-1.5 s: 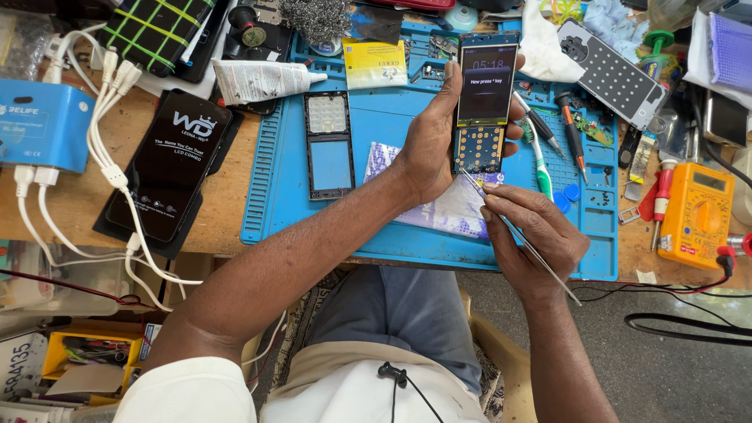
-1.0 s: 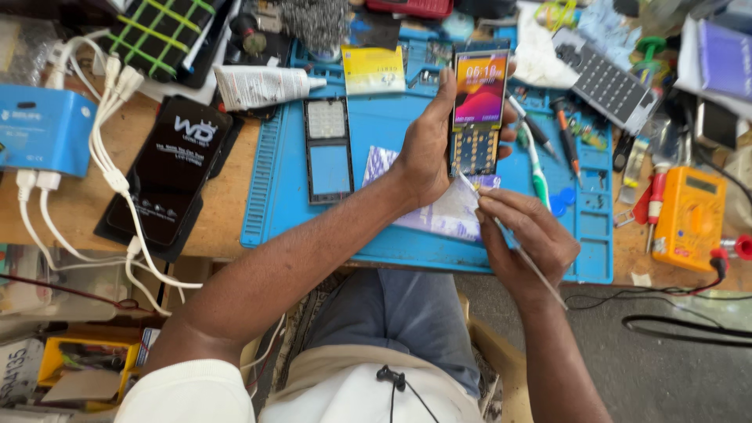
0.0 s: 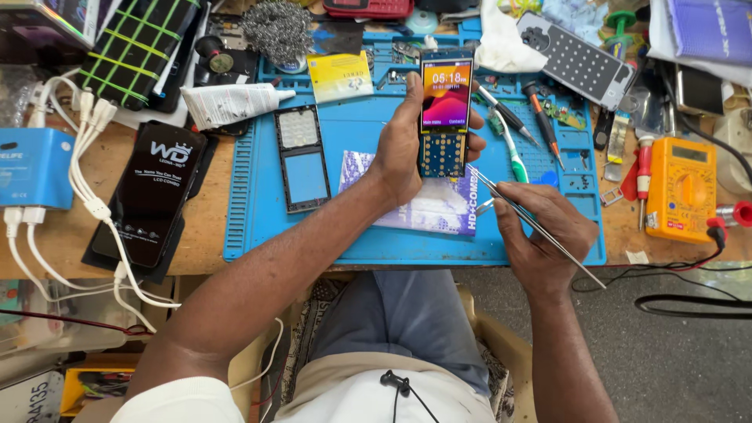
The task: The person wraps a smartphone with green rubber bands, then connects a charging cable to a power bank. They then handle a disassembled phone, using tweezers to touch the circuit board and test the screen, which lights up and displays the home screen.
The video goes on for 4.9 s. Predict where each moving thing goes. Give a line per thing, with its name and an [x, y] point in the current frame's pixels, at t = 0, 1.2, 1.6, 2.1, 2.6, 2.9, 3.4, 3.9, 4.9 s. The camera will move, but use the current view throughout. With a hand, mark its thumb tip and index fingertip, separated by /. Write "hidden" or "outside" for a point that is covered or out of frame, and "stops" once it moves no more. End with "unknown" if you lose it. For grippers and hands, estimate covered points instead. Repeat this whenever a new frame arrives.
long metal tweezers: [538, 228] [527, 215] [531, 209] stops
right hand: [498, 198]/[506, 184] [487, 196]/[490, 181] [489, 192]/[491, 176] [495, 191]/[498, 175] [494, 191]/[496, 174] [494, 191]/[496, 175] [494, 191]/[496, 173] [491, 193]/[495, 176] [494, 196]/[493, 182]

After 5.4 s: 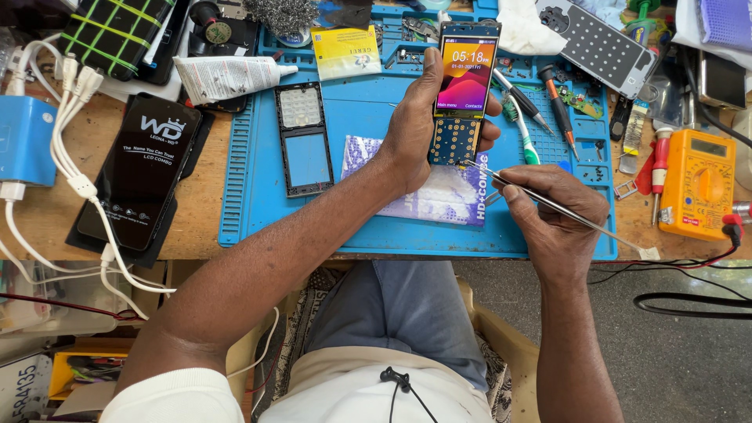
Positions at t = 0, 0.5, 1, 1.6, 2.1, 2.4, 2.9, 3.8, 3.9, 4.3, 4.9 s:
disassembled keypad phone with lit screen: [462, 98] [462, 98] [461, 94] [411, 172] [405, 177] stops
long metal tweezers: [553, 206] [553, 205] [579, 193] [549, 224] [505, 238] stops
left hand: [425, 55]/[483, 77] [426, 54]/[482, 80] [431, 49]/[483, 70] [414, 145]/[404, 102] [400, 239]/[402, 213] stops
right hand: [509, 189]/[508, 174] [506, 190]/[507, 174] [539, 177]/[541, 155] [500, 206]/[503, 189] [460, 223]/[458, 211] [459, 221]/[455, 210] [458, 223]/[454, 214] stops

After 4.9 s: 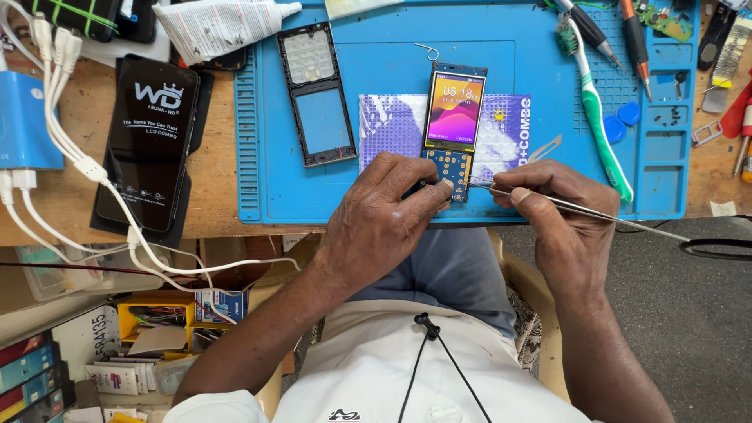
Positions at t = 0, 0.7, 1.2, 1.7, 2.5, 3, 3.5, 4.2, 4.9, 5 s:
long metal tweezers: [578, 209] [574, 215] [573, 208] [574, 208] [577, 206] [575, 208] [573, 213] [573, 214] [588, 191] [588, 191]

